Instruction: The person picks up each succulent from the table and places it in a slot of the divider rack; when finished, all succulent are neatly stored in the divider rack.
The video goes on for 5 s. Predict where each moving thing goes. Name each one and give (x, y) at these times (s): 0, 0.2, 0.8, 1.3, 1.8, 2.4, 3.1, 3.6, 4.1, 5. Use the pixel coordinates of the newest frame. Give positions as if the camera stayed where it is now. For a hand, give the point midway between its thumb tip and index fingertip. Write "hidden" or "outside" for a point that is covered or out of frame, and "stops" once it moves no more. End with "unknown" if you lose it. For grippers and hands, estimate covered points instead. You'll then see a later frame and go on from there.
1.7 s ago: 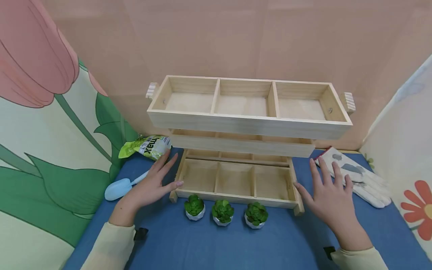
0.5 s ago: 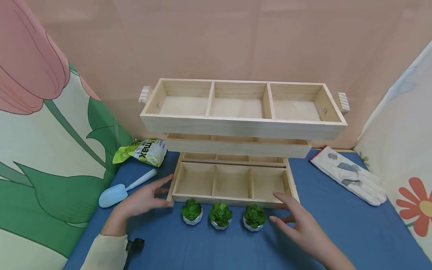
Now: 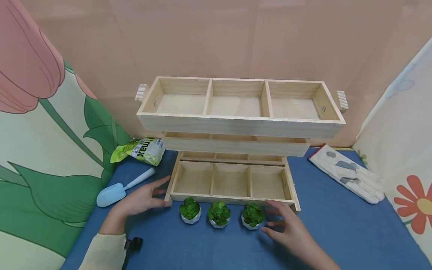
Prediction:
green succulent in white pot: (252, 216) (252, 216) (252, 216) (252, 216) (252, 216) (252, 216) (253, 216) (254, 216) (255, 211) (244, 193)
right hand: (260, 213) (258, 215) (255, 217) (251, 215) (250, 215) (249, 217) (249, 217) (251, 216) (251, 211) (241, 194)

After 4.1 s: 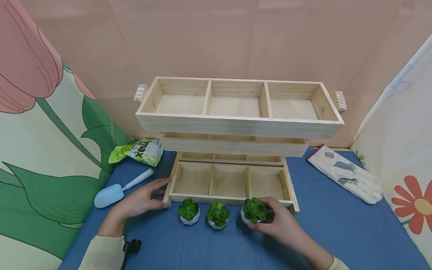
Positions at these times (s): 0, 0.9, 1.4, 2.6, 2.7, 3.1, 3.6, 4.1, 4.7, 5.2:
green succulent in white pot: (254, 211) (243, 194) (227, 186) (196, 175) (195, 175) (191, 176) stops
right hand: (250, 212) (240, 194) (223, 188) (192, 176) (191, 176) (189, 178) (185, 181) (186, 177) (187, 181) (187, 176)

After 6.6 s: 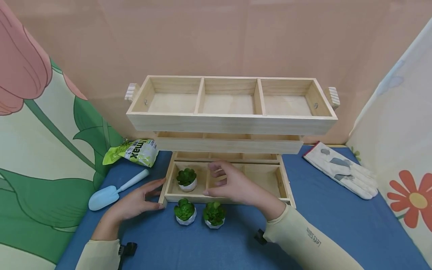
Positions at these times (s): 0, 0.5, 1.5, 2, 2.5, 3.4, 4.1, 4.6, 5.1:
right hand: (203, 178) (217, 189) (220, 213) (217, 215) (213, 216) (211, 217) (211, 217) (212, 216) (215, 212)

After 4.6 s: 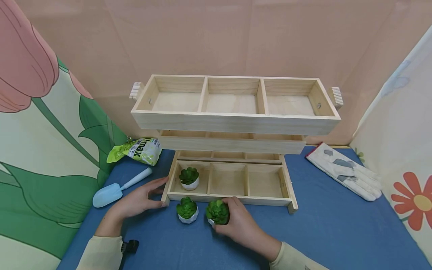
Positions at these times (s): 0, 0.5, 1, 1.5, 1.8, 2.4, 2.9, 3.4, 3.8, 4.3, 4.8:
green succulent in white pot: (217, 213) (220, 210) (224, 202) (227, 193) (230, 187) (230, 180) (228, 176) (226, 175) stops
right hand: (214, 215) (217, 211) (221, 203) (224, 195) (226, 189) (226, 180) (225, 176) (223, 175) (222, 179) (221, 177) (221, 173)

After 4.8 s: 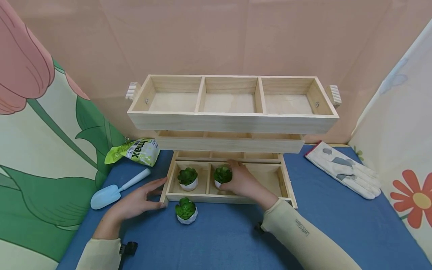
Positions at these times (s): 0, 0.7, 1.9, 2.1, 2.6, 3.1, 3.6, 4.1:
right hand: (220, 173) (216, 172) (194, 205) (191, 208) (187, 212) (185, 212) stops

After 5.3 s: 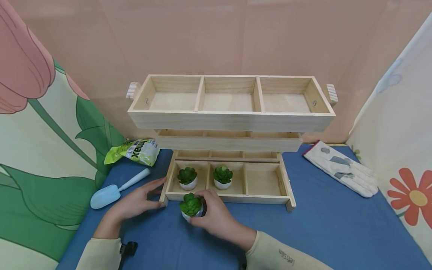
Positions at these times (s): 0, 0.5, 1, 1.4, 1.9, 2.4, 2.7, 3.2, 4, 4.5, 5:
green succulent in white pot: (191, 206) (199, 202) (207, 195) (214, 190) (228, 184) (246, 175) (254, 173) (259, 174) stops
right hand: (188, 209) (196, 202) (204, 195) (211, 191) (226, 183) (244, 175) (251, 172) (255, 174) (255, 176) (255, 175) (264, 167)

